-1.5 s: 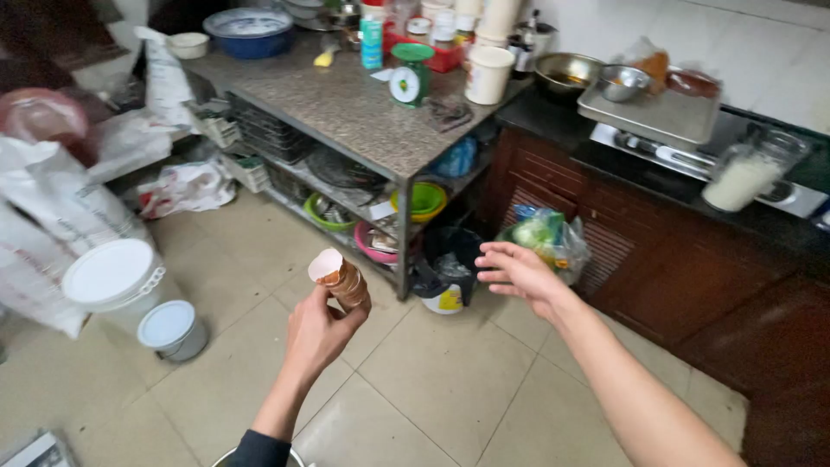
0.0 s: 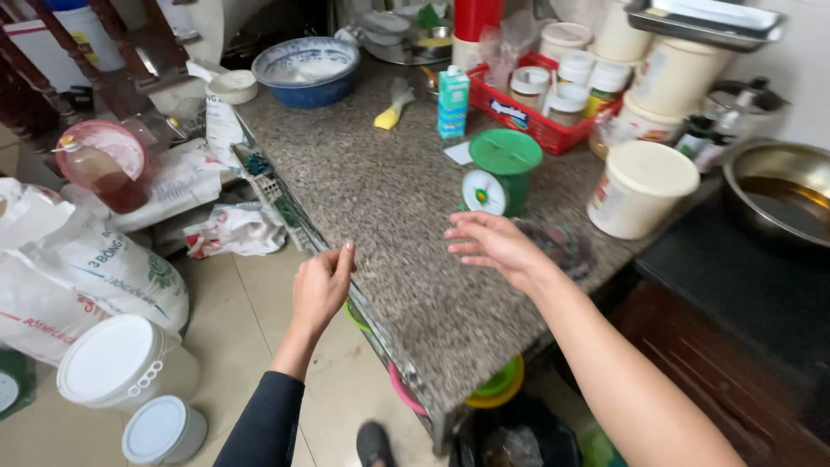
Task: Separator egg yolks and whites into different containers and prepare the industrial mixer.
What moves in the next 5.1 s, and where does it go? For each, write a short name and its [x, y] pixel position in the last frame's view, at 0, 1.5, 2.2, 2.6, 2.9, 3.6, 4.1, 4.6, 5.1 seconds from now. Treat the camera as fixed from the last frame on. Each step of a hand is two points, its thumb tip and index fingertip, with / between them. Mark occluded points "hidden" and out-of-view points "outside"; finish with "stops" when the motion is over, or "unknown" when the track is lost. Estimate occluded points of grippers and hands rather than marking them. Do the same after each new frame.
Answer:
metal scraper with yellow handle: hidden hidden [266, 155] [266, 155] [268, 155] [148, 133] outside outside hidden
left hand: [351, 246]/[350, 269] [216, 163]/[216, 154] [257, 171]/[263, 172] [287, 177]/[289, 175] [284, 173]/[284, 172] [171, 163]/[174, 161] [23, 225]/[22, 222] outside unknown
right hand: [461, 223]/[451, 221] [277, 153]/[275, 149] [248, 118]/[258, 106] [250, 116]/[260, 105] [250, 116]/[261, 106] [201, 136]/[212, 141] [36, 199]/[25, 206] outside unknown

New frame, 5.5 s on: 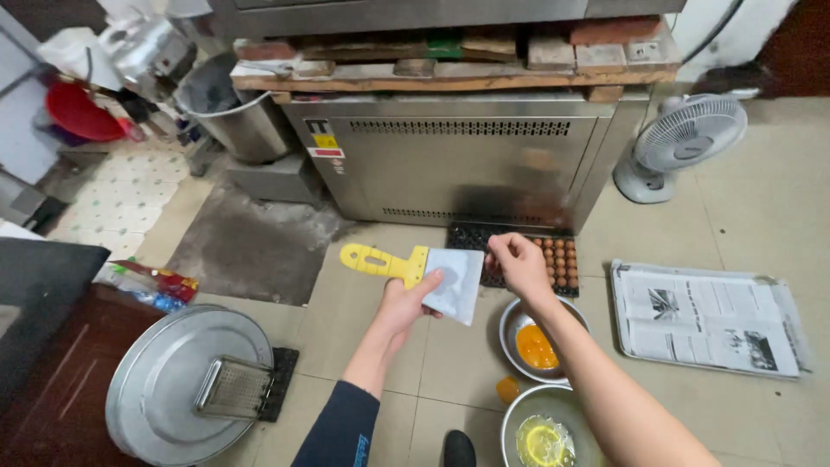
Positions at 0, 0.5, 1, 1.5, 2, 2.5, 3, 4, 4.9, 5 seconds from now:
metal scraper with yellow handle: [421, 271] [478, 128] [552, 161] [543, 319] [545, 405] [562, 410] [495, 372] [492, 355] [500, 379] [505, 367]
large steel mixer bowl: [551, 431] [551, 431] [551, 431] [551, 431] [551, 466] outside [544, 429] stops
left hand: [438, 274]/[443, 274] [493, 144]/[500, 150] [565, 181]/[572, 189] [548, 339]/[549, 346] [553, 418]/[565, 405] [572, 423]/[581, 423] [494, 368]/[505, 373] [493, 360]/[490, 359] [505, 394]/[511, 397] [510, 380]/[517, 382]
right hand: [492, 246]/[490, 256] [604, 155]/[585, 171] [649, 241]/[642, 212] [580, 460]/[585, 456] outside outside [529, 431]/[529, 421] [521, 407]/[524, 404] [528, 409]/[536, 398] [536, 401]/[544, 387]

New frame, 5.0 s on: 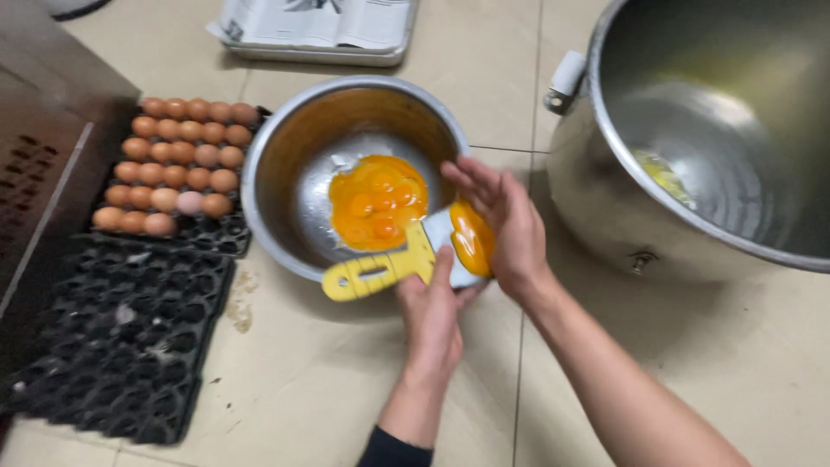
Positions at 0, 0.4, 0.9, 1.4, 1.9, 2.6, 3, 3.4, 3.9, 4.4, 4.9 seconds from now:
metal scraper with yellow handle: [418, 256] [304, 146] [296, 160] [280, 159] [301, 168] [287, 169] [284, 173] [368, 243] [391, 206] [406, 205] [326, 154]
left hand: [446, 251]/[447, 236] [318, 152]/[326, 163] [307, 158]/[330, 174] [295, 157]/[312, 167] [317, 167]/[333, 185] [299, 170]/[309, 199] [297, 173]/[300, 188] [377, 219]/[373, 198] [391, 214]/[385, 166] [396, 209]/[396, 167] [343, 161]/[347, 175]
right hand: [510, 174]/[464, 162] [388, 82]/[354, 85] [332, 218]/[325, 171] [352, 197]/[354, 166] [351, 191]/[351, 161] [395, 182]/[385, 173] [399, 213]/[382, 185] [456, 98]/[405, 120] [440, 112]/[388, 133] [422, 129]/[380, 157] [420, 125]/[401, 140]

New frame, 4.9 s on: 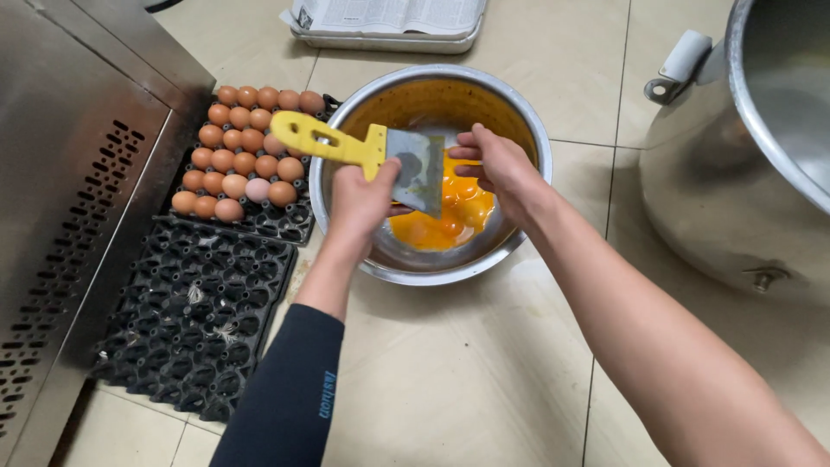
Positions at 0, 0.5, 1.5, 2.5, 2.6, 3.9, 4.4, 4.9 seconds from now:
metal scraper with yellow handle: [377, 153] [372, 161] [325, 143] hidden hidden hidden hidden hidden
left hand: [395, 161]/[397, 175] [389, 165]/[399, 167] [346, 145]/[346, 151] unknown
right hand: [480, 123]/[457, 139] [440, 156]/[430, 165] [459, 198]/[453, 166] unknown

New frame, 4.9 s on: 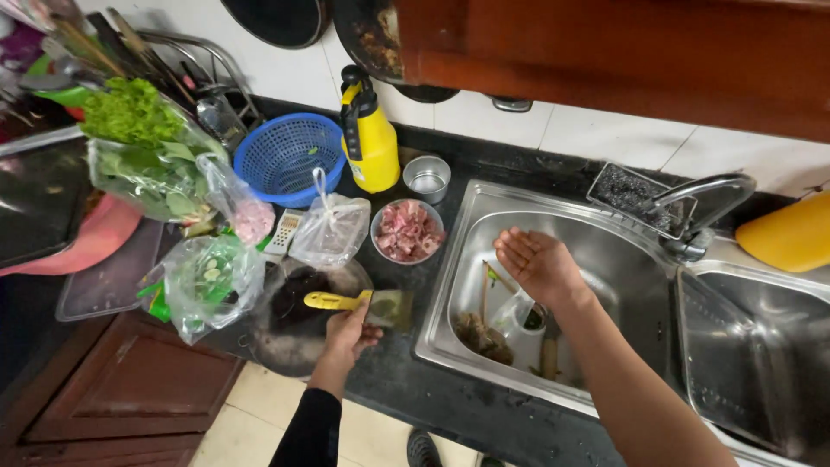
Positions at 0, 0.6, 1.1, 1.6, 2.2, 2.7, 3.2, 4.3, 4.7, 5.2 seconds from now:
chrome swivel faucet: [707, 204] [707, 204] [707, 204] [686, 210] [698, 208] [723, 213] stops
left hand: [368, 299]/[372, 312] [356, 289]/[340, 312] [613, 227]/[600, 210] [620, 215]/[619, 221] [608, 242]/[620, 251] [602, 234]/[610, 256] [659, 287]/[633, 256] [609, 234]/[606, 235] [586, 238]/[573, 235] [613, 258]/[594, 254]
right hand: [531, 231]/[514, 233] [510, 224]/[496, 227] [673, 261]/[665, 266] [679, 250]/[679, 260] [673, 255]/[672, 262] [680, 259]/[675, 267] [598, 233]/[571, 229] [622, 249]/[592, 247] [607, 252]/[578, 250] [617, 233]/[599, 233]

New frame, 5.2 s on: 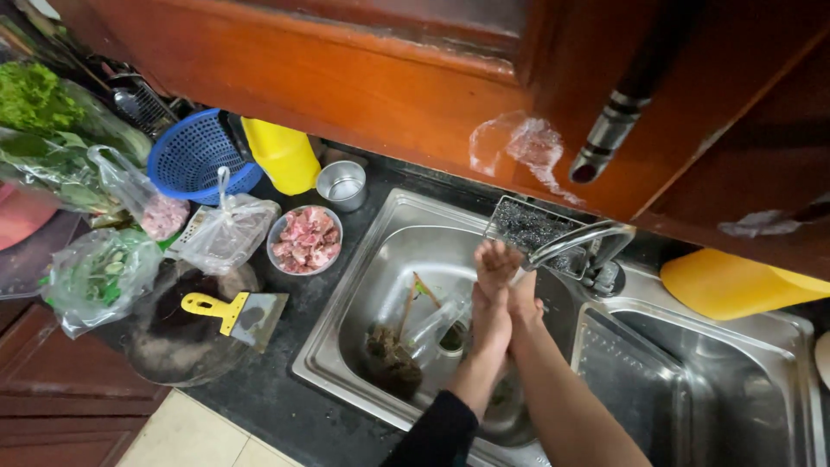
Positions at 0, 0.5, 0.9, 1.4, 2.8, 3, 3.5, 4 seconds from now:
chrome swivel faucet: [590, 241] [590, 241] [590, 241] [590, 241] [590, 241] [590, 241] [590, 241] [572, 249]
left hand: [500, 280]/[495, 274] [510, 267]/[507, 281] [495, 319]/[502, 301] [501, 279]/[494, 265] [498, 268]/[503, 265] [497, 283]/[476, 270] [513, 270]/[509, 268] [526, 276]/[516, 289]
right hand: [520, 254]/[500, 252] [525, 281]/[498, 276] [481, 256]/[480, 268] [525, 268]/[502, 251] [509, 278]/[493, 269] [501, 252]/[488, 271] [525, 277]/[502, 271] [613, 289]/[614, 285]

